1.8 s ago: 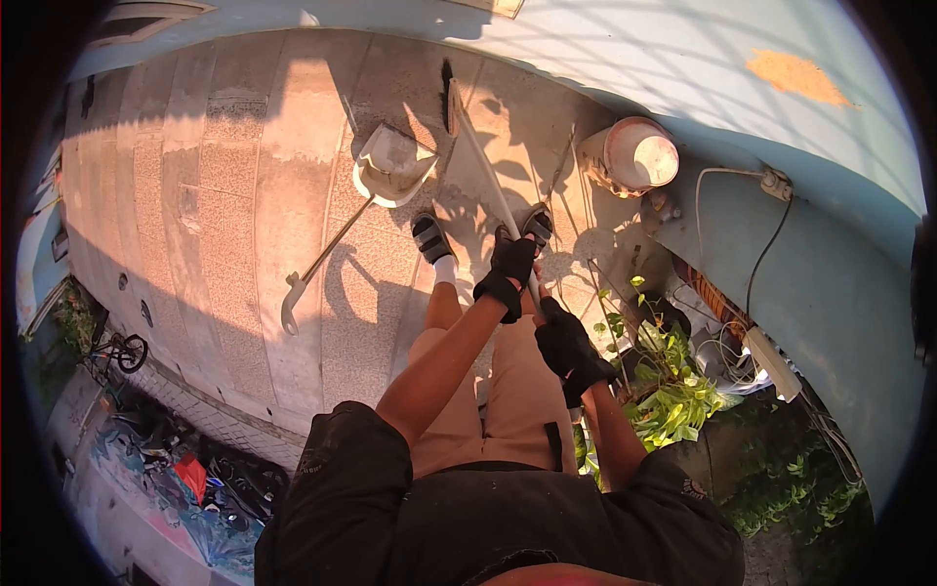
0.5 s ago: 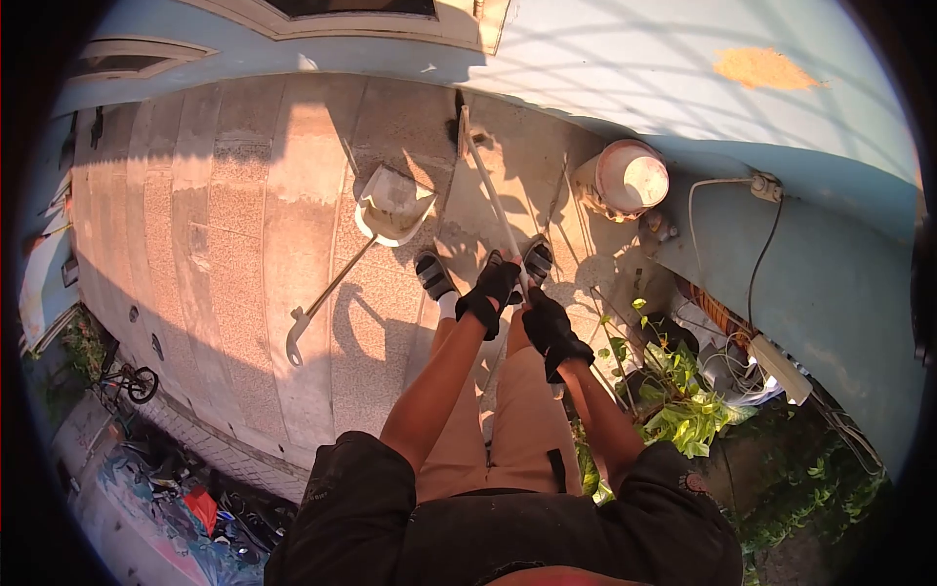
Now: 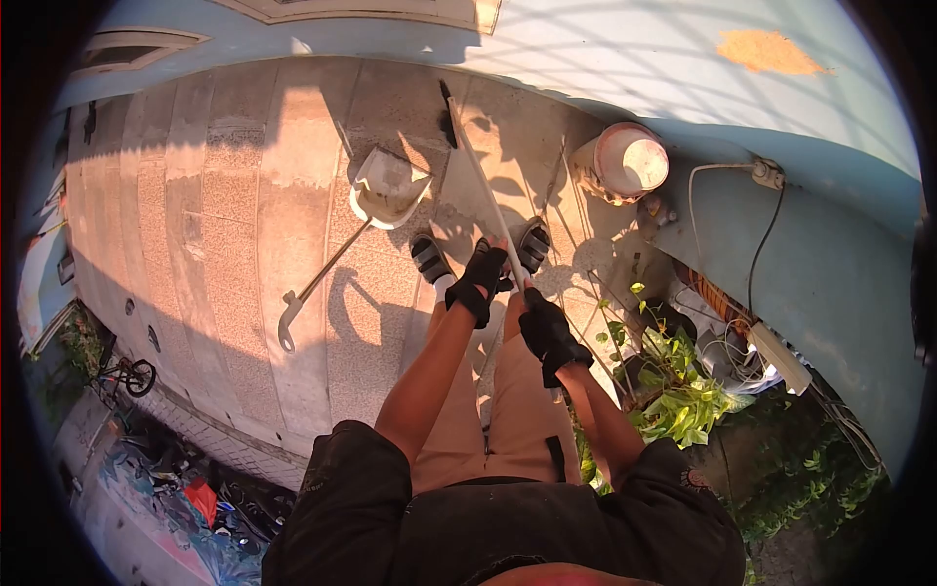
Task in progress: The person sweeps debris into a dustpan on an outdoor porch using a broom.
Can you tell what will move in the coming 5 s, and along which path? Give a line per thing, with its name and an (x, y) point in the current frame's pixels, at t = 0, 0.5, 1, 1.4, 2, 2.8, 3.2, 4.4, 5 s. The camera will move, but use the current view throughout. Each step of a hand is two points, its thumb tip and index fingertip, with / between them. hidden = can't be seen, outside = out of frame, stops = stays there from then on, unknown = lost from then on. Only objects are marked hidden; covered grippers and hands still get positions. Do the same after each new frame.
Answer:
white-handled broom with black bristles: (482, 177) (488, 172) (486, 164) (498, 144) (414, 170) (487, 176) (446, 163) (484, 229) (518, 207)
left hand: (503, 239)/(502, 239) (491, 240)/(485, 238) (509, 219)/(506, 218) (512, 195)/(510, 200) (438, 190)/(437, 195) (506, 238)/(512, 253) (467, 193)/(461, 193) (343, 245)/(333, 271) (340, 229)/(347, 236)
right hand: (523, 308)/(525, 284) (522, 302)/(525, 271) (518, 297)/(520, 264) (517, 278)/(519, 244) (466, 245)/(457, 229) (533, 324)/(539, 288) (489, 234)/(486, 233) (522, 302)/(515, 285) (550, 316)/(553, 287)

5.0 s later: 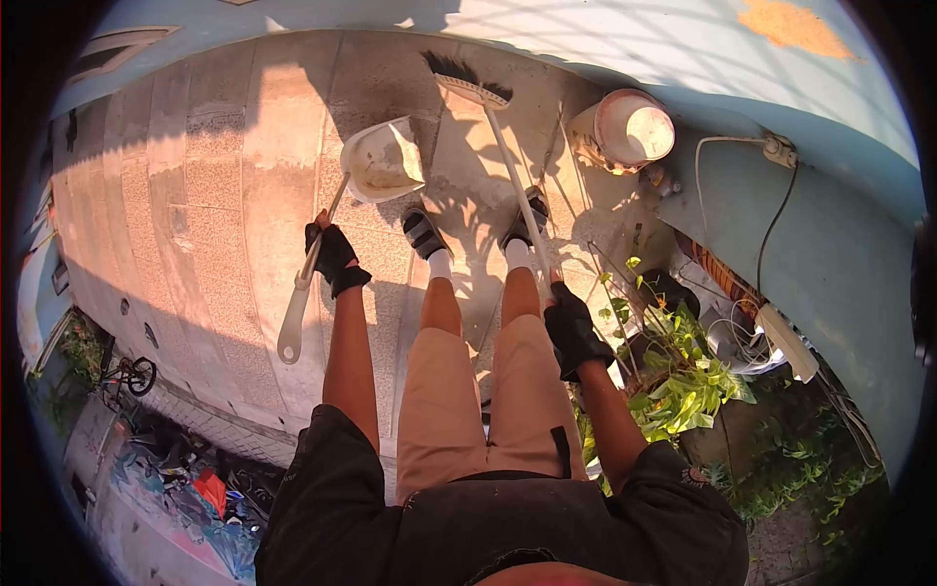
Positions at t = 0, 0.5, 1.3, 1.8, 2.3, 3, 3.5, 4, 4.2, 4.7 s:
white-handled broom with black bristles: (515, 180) (572, 173) (590, 172) (575, 165) (581, 175) (555, 168) (559, 175) (522, 186) (541, 170) (555, 170)
white long-handled dustpan: (381, 164) (431, 121) (469, 106) (477, 110) (474, 114) (467, 99) (463, 103) (454, 103) (460, 108) (447, 133)
left hand: (321, 214)/(330, 220) (389, 101)/(388, 119) (455, 68)/(450, 63) (477, 86)/(469, 82) (468, 101)/(464, 90) (473, 113)/(473, 103) (461, 118)/(458, 109) (453, 125)/(449, 112) (451, 124)/(448, 113) (420, 151)/(423, 150)
right hand: (552, 299)/(555, 267) (600, 266)/(604, 241) (598, 245)/(599, 224) (579, 245)/(583, 221) (580, 263)/(588, 237) (556, 259)/(565, 231) (564, 278)/(573, 253) (549, 288)/(554, 260) (545, 253)/(552, 229) (575, 264)/(580, 234)

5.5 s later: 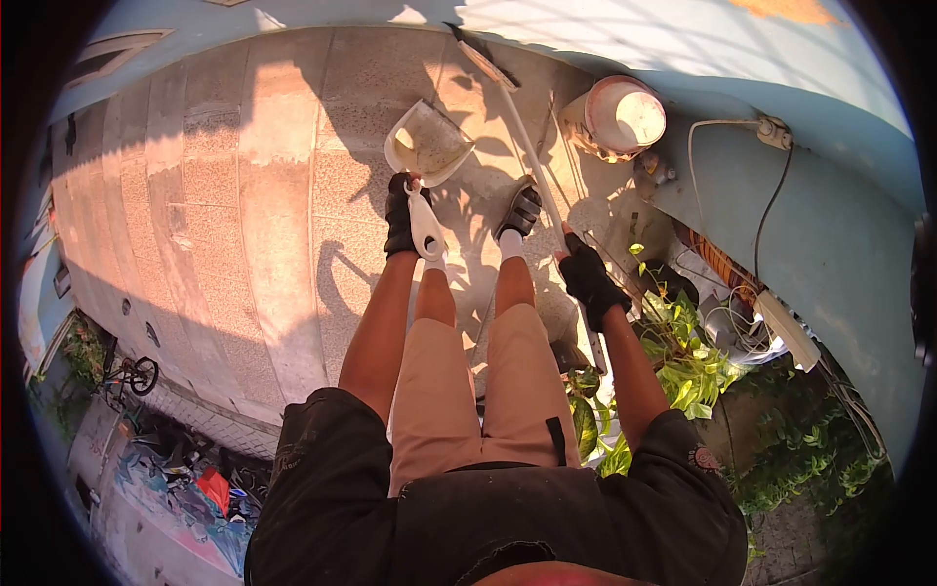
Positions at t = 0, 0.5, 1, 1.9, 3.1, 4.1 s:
white-handled broom with black bristles: (534, 164) (490, 209) (489, 235) (489, 272) (501, 280) (521, 316)
white long-handled dustpan: (426, 146) (424, 151) (426, 151) (427, 242) (447, 252) (472, 236)
left hand: (417, 181)/(417, 179) (412, 187)/(415, 181) (413, 193)/(414, 190) (434, 280)/(435, 278) (444, 313)/(444, 308) (446, 292)/(450, 288)
right hand: (556, 260)/(561, 231) (540, 306)/(541, 277) (532, 306)/(532, 278) (556, 333)/(549, 305) (530, 340)/(528, 322) (557, 370)/(555, 342)

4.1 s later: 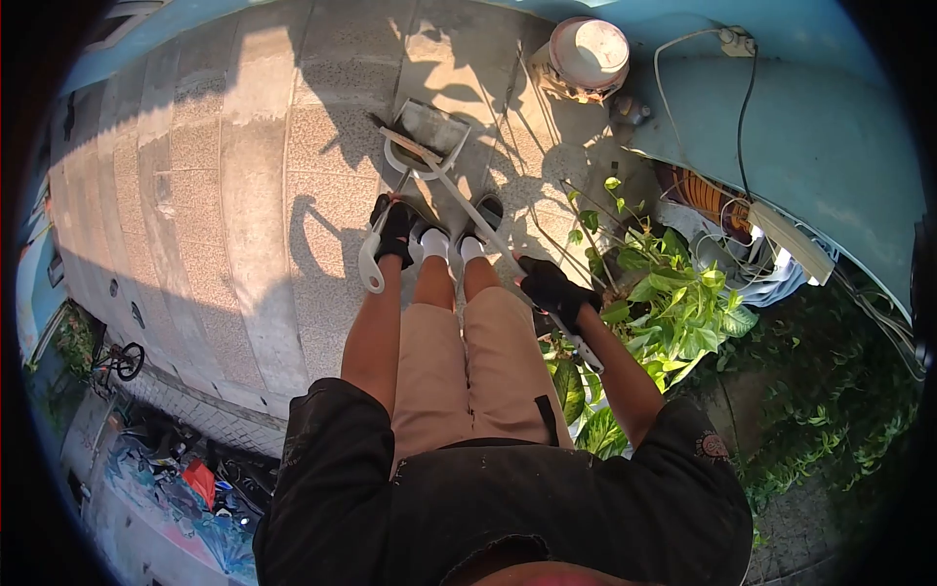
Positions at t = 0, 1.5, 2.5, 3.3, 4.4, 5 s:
white-handled broom with black bristles: (474, 217) (439, 232) (534, 212) (306, 131) (395, 96) (484, 104)
white long-handled dustpan: (423, 142) (386, 245) (353, 249) (337, 225) (472, 158) (551, 123)
left hand: (397, 202)/(401, 199) (390, 297)/(397, 295) (313, 313)/(318, 306) (273, 173)/(290, 133) (418, 68)/(413, 64) (484, 50)/(483, 44)
right hand: (520, 280)/(518, 251) (490, 300)/(491, 271) (572, 308)/(566, 277) (359, 195)/(362, 204) unknown

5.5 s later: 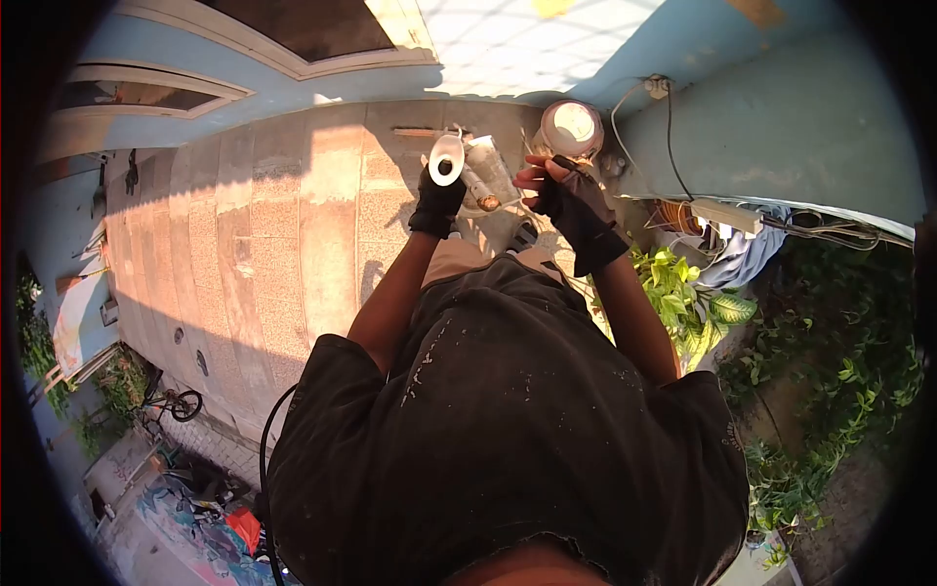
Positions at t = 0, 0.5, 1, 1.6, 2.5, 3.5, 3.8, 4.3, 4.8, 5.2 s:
white-handled broom with black bristles: (476, 185) (437, 150) (486, 193) (539, 245) (494, 205) (479, 179) (483, 180) (515, 143) (504, 139) (501, 142)
white long-handled dustpan: (488, 173) (455, 159) (422, 168) (449, 161) (419, 106) (414, 120) (409, 111) (422, 106) (444, 111) (449, 121)
left hand: (453, 161)/(458, 157) (453, 171)/(455, 151) (438, 177)/(446, 167) (432, 154)/(435, 150) (390, 96)/(390, 101) (382, 104)/(384, 106) (376, 100)/(381, 101) (382, 99)/(387, 99) (395, 102)/(395, 108) (409, 120)/(407, 132)
right hand: (554, 159)/(531, 161) (447, 159)/(440, 163) (505, 220)/(503, 228) (543, 281)/(545, 284) (468, 228)/(468, 230) (463, 190)/(461, 193) (458, 207)/(461, 206) (494, 171)/(497, 170) (500, 180)/(505, 176) (508, 186)/(513, 180)

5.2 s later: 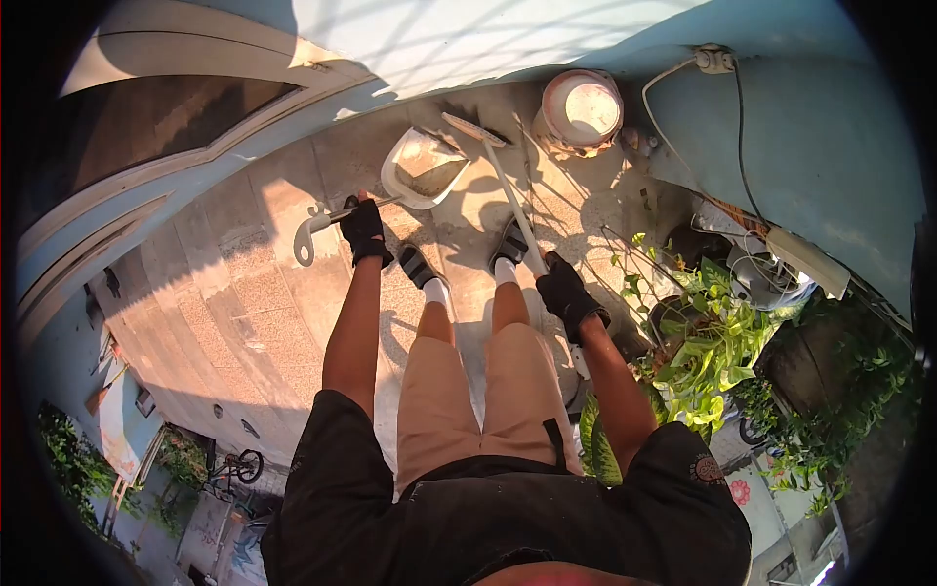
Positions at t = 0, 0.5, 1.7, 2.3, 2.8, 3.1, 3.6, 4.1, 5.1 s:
white-handled broom with black bristles: (509, 196) (507, 207) (552, 277) (470, 345) (348, 399) (277, 383) (221, 377) (242, 424) (305, 421)
white long-handled dustpan: (422, 168) (418, 175) (385, 249) (319, 379) (258, 431) (228, 430) (182, 400) (176, 375) (234, 307)
left hand: (364, 190)/(368, 206) (388, 190)/(391, 203) (338, 305)/(348, 316) (285, 420)/(296, 421) (256, 462)/(261, 462) (236, 461)/(241, 462) (188, 436)/(191, 438) (153, 382)/(154, 384) (180, 287)/(185, 290)
right hand: (539, 273)/(541, 252) (542, 273)/(543, 253) (594, 353)/(596, 320) (514, 382)/(512, 378) (380, 421)/(382, 420) (320, 411)/(322, 411) (237, 394)/(239, 389) (250, 441)/(254, 441) (294, 421)/(290, 421)

